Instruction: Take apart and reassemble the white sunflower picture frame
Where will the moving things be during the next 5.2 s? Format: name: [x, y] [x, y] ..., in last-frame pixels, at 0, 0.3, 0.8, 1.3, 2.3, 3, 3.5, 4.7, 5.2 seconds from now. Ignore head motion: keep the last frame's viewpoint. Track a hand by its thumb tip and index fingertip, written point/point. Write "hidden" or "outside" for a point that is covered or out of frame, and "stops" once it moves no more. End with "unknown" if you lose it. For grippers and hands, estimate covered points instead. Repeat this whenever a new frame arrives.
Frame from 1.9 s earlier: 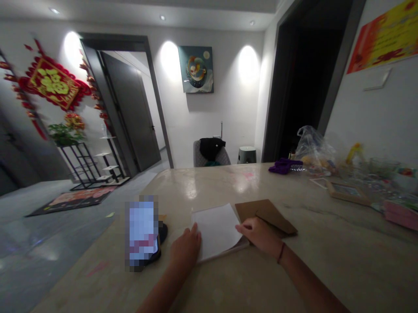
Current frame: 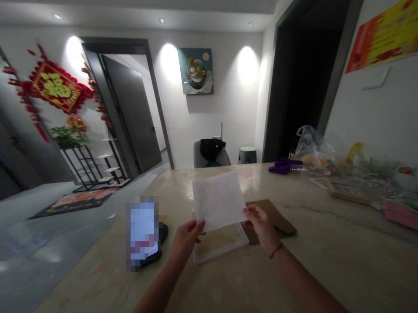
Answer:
sunflower print with white back: [218, 201] [216, 200] [225, 197] [223, 199] [215, 221] [218, 230] [217, 232] [216, 237] [218, 233]
left hand: [205, 221]/[205, 229] [204, 221]/[205, 227] [220, 227]/[222, 227] [219, 226]/[220, 223] [193, 222]/[193, 235] [197, 235]/[192, 236] [194, 234]/[195, 225] [190, 235]/[194, 227] [194, 233]/[195, 226]
right hand: [245, 208]/[246, 211] [231, 224]/[232, 210] [242, 219]/[231, 211] [236, 212]/[234, 212] [236, 221]/[234, 224] [238, 221]/[236, 223] [240, 226]/[235, 220] [229, 235]/[230, 221] [262, 218]/[261, 210]

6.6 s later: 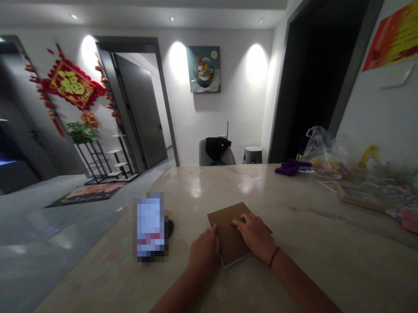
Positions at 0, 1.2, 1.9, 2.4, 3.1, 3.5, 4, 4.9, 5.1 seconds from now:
white picture frame: [234, 237] [230, 238] [229, 234] [228, 223] [227, 218] [227, 218] [225, 214] [219, 215] [223, 216]
brown backing board with stand: [235, 231] [231, 236] [230, 231] [228, 222] [227, 218] [227, 218] [225, 213] hidden hidden
left hand: [216, 237]/[216, 226] [223, 240]/[212, 222] [233, 257]/[220, 227] [205, 224]/[203, 216] [193, 220]/[190, 200] [194, 232]/[201, 208] [210, 230]/[207, 235] [206, 217]/[210, 220] [207, 222]/[200, 216]
right hand: [239, 226]/[233, 222] [233, 232]/[238, 215] [240, 222]/[239, 221] [252, 223]/[252, 227] [255, 218]/[251, 207] [264, 224]/[251, 204] [246, 214]/[245, 213] [229, 236]/[223, 227] [228, 238]/[225, 229]

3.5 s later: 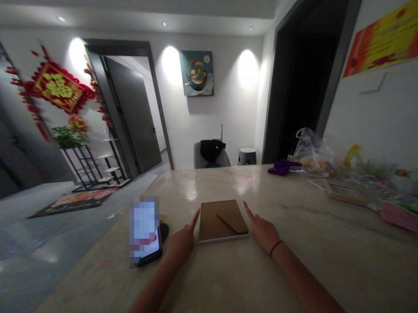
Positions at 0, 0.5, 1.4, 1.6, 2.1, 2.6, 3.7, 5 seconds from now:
sunflower print with white back: hidden hidden [214, 215] [218, 216] [220, 215] [220, 215] [222, 205] hidden
white picture frame: [223, 220] [220, 216] [215, 217] [218, 218] [221, 216] [221, 216] [222, 206] [218, 213]
left hand: [190, 235]/[197, 211] [205, 232]/[203, 237] [202, 219]/[206, 222] [202, 224]/[196, 218] [201, 217]/[198, 236] unknown
right hand: [258, 223]/[246, 205] [240, 215]/[240, 214] [224, 236]/[218, 228] [224, 239]/[221, 230] [241, 207]/[244, 229] [248, 206]/[250, 228] [234, 218]/[233, 213] [232, 219]/[234, 213]

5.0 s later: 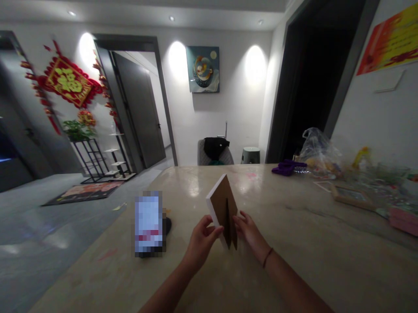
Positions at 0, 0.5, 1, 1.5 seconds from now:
white picture frame: [220, 210] [228, 215] [235, 226] [235, 228]
brown backing board with stand: [225, 210] [228, 212] [235, 224] [235, 226]
left hand: [223, 227]/[221, 221] [203, 212]/[213, 213] [213, 224]/[216, 222] [215, 227]/[219, 227]
right hand: [233, 216]/[236, 210] [247, 211]/[246, 203] [251, 211]/[251, 205] [249, 213]/[249, 207]

